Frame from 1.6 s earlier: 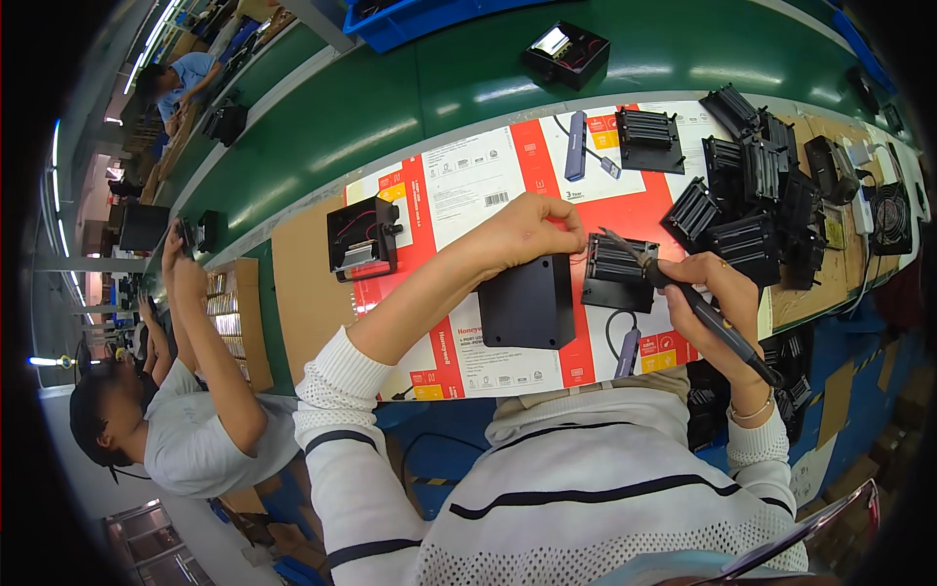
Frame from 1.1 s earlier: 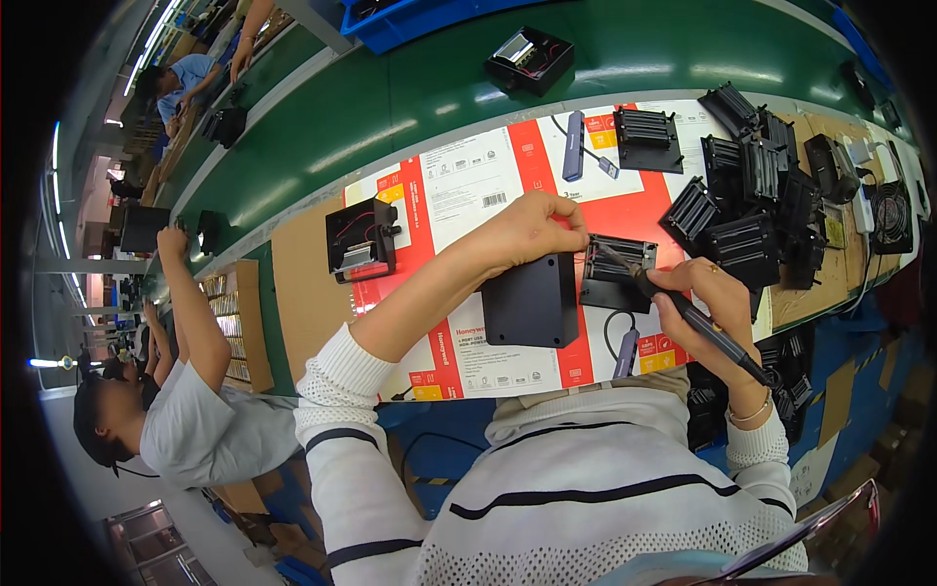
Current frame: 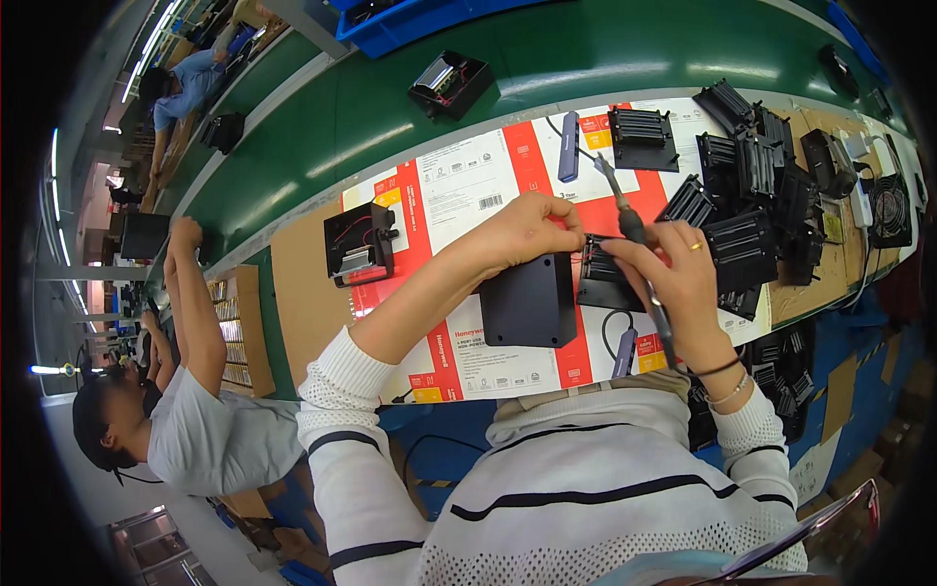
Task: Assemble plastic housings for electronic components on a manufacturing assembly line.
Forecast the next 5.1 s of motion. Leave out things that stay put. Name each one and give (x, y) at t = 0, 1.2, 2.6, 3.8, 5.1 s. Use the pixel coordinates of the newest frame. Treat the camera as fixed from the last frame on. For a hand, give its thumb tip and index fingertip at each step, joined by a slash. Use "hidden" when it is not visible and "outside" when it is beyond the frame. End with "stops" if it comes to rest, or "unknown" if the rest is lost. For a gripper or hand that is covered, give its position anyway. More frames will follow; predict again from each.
soldering iron: (641, 256) (631, 249) (696, 327) (694, 324) (700, 293)
black plastic housing box: (527, 300) (526, 293) (552, 316) (558, 317) (598, 44)
black battery holder plate: (609, 274) (603, 266) (611, 264) (614, 264) (690, 9)
black battery holder plate: (643, 139) (643, 139) (643, 139) (643, 139) (626, 235)
left hand: (582, 242)/(578, 245) (577, 263)/(573, 250) (588, 264)/(580, 258) (592, 263)/(586, 255) (604, 241)/(605, 202)
right hand: (621, 266)/(615, 242) (601, 266)/(604, 252) (688, 313)/(679, 296) (683, 309)/(675, 297) (689, 305)/(678, 292)

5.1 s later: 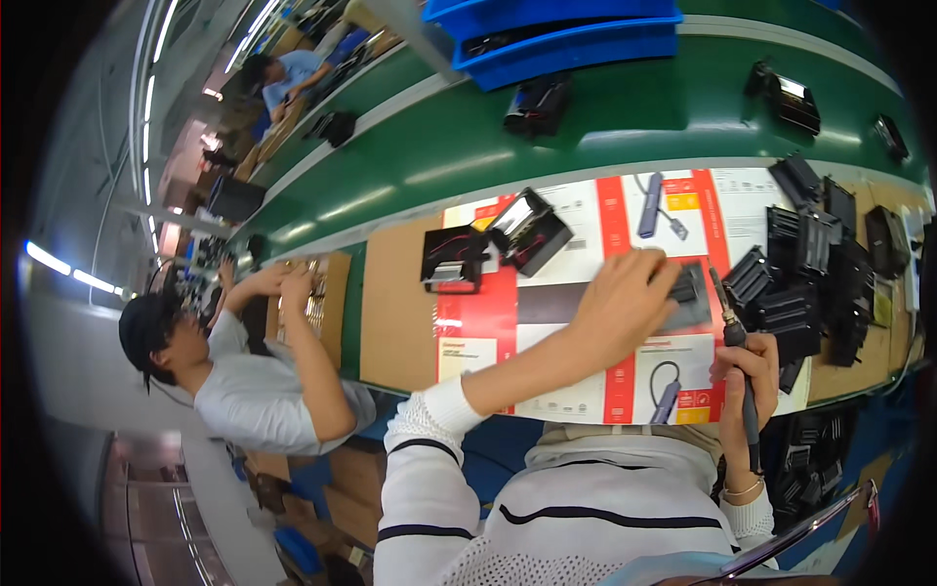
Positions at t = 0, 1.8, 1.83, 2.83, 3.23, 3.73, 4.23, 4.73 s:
soldering iron: (739, 359) (677, 300) (686, 310) (724, 345) (725, 338) (720, 337) (714, 372) (716, 360)
black plastic housing box: (529, 231) (526, 414) (538, 412) (573, 385) stops
black battery holder plate: (684, 296) (641, 343) (644, 343) (659, 337) stops
left hand: (664, 299)/(670, 263) (589, 361)/(587, 371) (601, 365)/(597, 374) (617, 333)/(613, 345) stops
right hand: (727, 368)/(720, 354) (653, 303)/(651, 274) (665, 308)/(667, 276) (716, 318)/(704, 336) (717, 310)/(703, 333) (711, 310)/(700, 330) (689, 364)/(684, 348) (700, 352)/(695, 330)

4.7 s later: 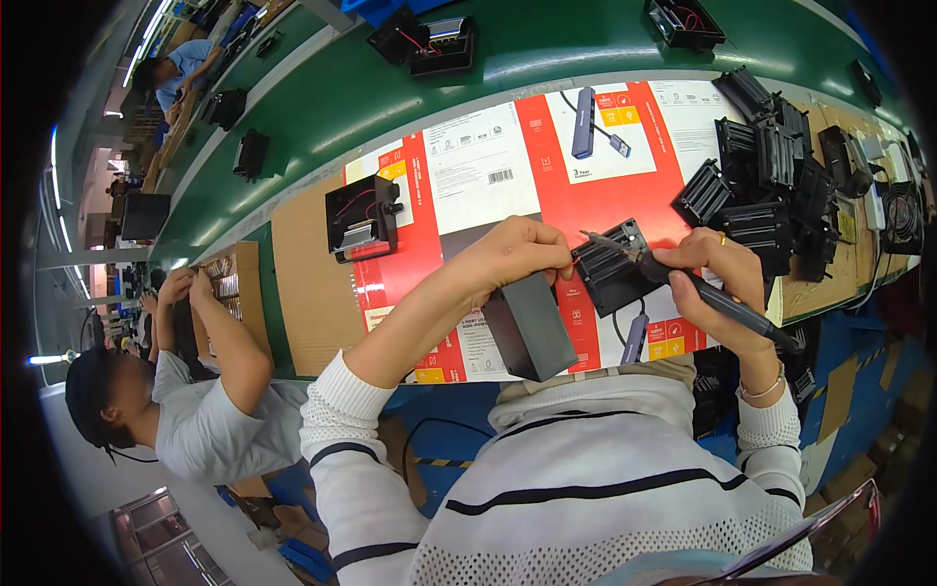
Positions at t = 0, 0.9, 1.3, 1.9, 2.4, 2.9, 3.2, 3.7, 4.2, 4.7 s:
soldering iron: (691, 286) (637, 241) (692, 287) (692, 291) (695, 283) (688, 302) (696, 281) (633, 246) (642, 257) (639, 255)
black plastic housing box: (530, 328) (519, 312) (533, 317) (537, 313) (540, 310) (540, 308) (541, 306) (540, 309) (532, 282) (551, 311)
black plastic housing box: (684, 22) (684, 22) (684, 22) (684, 22) (684, 22) (684, 22) (684, 22) (684, 22) (404, 58) (475, 196)
left hand: (564, 260)/(561, 275) (559, 240)/(554, 248) (582, 248)/(576, 249) unknown
right hand: (671, 279)/(663, 254) (624, 249)/(609, 218) (665, 277)/(671, 254) (662, 280)/(668, 265) (666, 270)/(671, 260) (656, 293)/(660, 277) (661, 271)/(669, 244) (611, 254)/(603, 231) (610, 260)/(608, 238) (619, 259)/(609, 235)

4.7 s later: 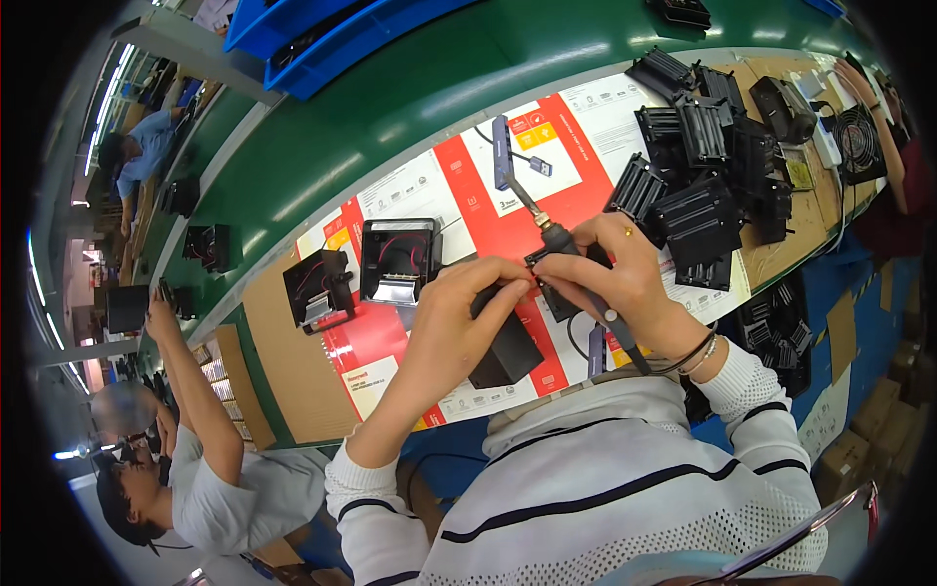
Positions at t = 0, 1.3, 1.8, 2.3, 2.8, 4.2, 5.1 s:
soldering iron: (578, 271) (631, 305) (630, 301) (628, 309) (686, 290) (606, 250) (566, 236)
black plastic housing box: (505, 344) (495, 338) (496, 337) (494, 338) (479, 336) (216, 244) (216, 244)
black battery holder plate: (568, 286) (520, 255) (521, 255) (518, 257) (504, 260) (203, 243) (203, 243)
black plastic housing box: (681, 10) (681, 10) (681, 10) (681, 10) (681, 10) (485, 231) (475, 243)
black battery holder plate: (700, 220) (700, 220) (700, 220) (700, 220) (700, 220) (585, 282) (586, 297)
left hand: (520, 289)/(519, 282) (513, 257)/(504, 255) (512, 256)/(504, 251) (511, 258)/(503, 252) (497, 255)/(492, 255) (507, 288)/(512, 251) (449, 283)/(446, 261)
right hand: (561, 279)/(542, 260) (610, 302)/(602, 278) (607, 293)/(599, 273) (599, 316)/(597, 283) (653, 296)/(659, 279) (577, 281)/(579, 241) (544, 259)/(537, 244)

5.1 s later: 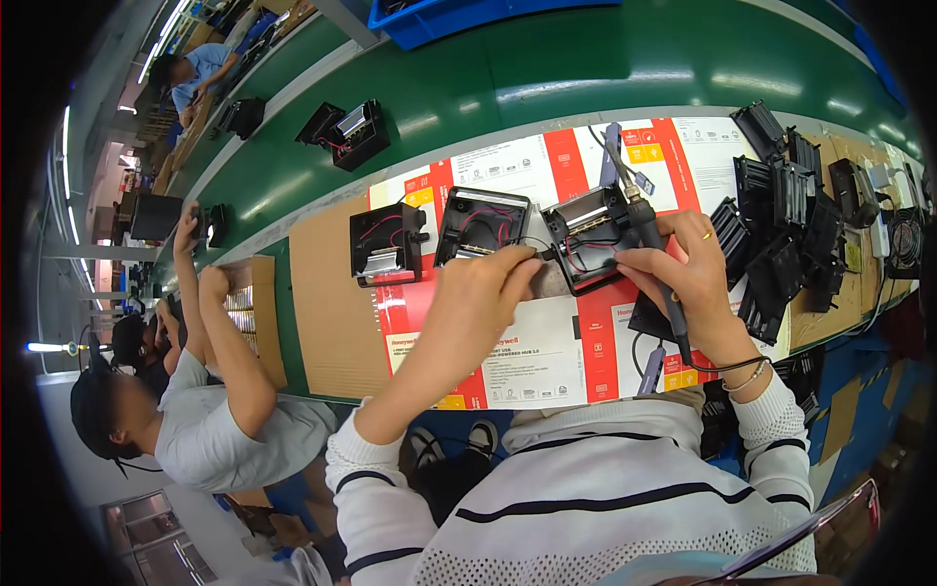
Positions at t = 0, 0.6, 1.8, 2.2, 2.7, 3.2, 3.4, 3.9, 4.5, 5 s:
soldering iron: (656, 256) (666, 259) (683, 239) (666, 246) (662, 250) (672, 249) (717, 265) (680, 294) (724, 345) (723, 343)
black plastic housing box: (482, 229) (461, 219) stops
black plastic housing box: (591, 240) (606, 244) (617, 251) (628, 246) (628, 245) (643, 259) (591, 335) (584, 350) (587, 341) (587, 342)
black battery holder plate: (654, 315) (654, 315) (654, 315) (654, 315) (654, 315) (675, 323) (682, 326) (656, 305) (664, 302) (664, 302)
left hand: (533, 271)/(531, 249) (530, 232)/(542, 208) (601, 249)/(606, 233) (578, 253)/(584, 243) (584, 296)/(586, 285) (606, 268)/(608, 257) (583, 310)/(585, 315) (636, 275)/(622, 280) (641, 270)/(627, 275) (640, 269)/(626, 274)
right hand: (628, 272)/(630, 256) (633, 270)/(638, 254) (647, 230)/(655, 223) (641, 255)/(649, 241) (639, 263)/(645, 249) (632, 275)/(639, 257) (679, 282)/(688, 255) (661, 318)/(658, 283) (709, 338)/(708, 314) (707, 338)/(704, 315)

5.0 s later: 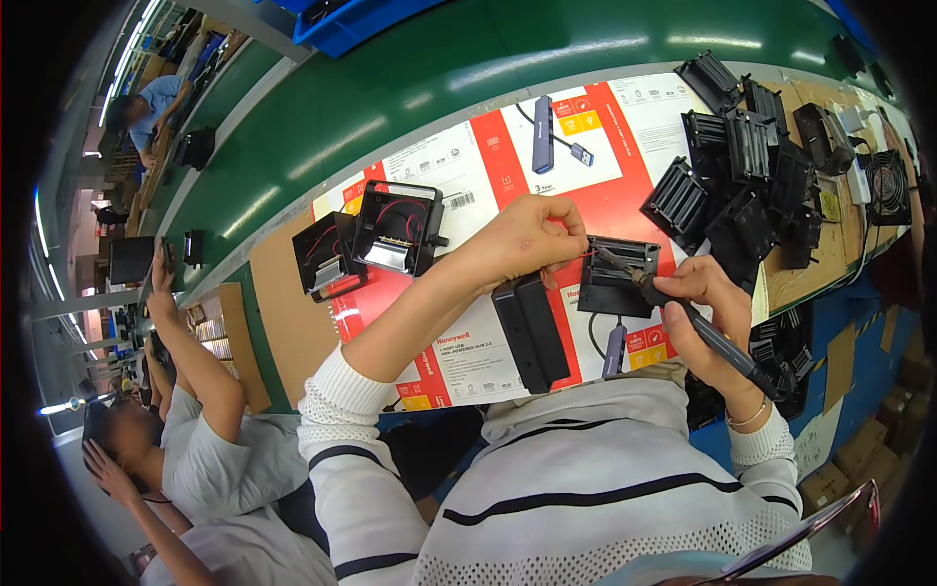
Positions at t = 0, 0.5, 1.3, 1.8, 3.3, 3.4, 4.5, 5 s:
soldering iron: (688, 315) (679, 325) (681, 293) (631, 256) (693, 300) (697, 303) (712, 332) (697, 340)
black plastic housing box: (531, 331) (535, 330) (533, 327) (534, 329) (540, 329) (540, 330) (553, 328) (552, 329)
black battery holder plate: (619, 277) (619, 277) (618, 276) (611, 278) (613, 247) (615, 247) stops
left hand: (589, 245)/(576, 252) (584, 245)/(577, 251) (580, 248)/(571, 250) (587, 243)/(577, 249) (603, 239)/(592, 230) (606, 239)/(594, 231) (613, 243)/(604, 240) (611, 244)/(604, 242)
right hand: (669, 311)/(664, 287) (666, 310)/(652, 306) (664, 291)/(652, 271) (608, 259)/(606, 244) (665, 303)/(676, 271) (671, 308)/(683, 278) (703, 317)/(696, 299) (683, 337)/(687, 318)

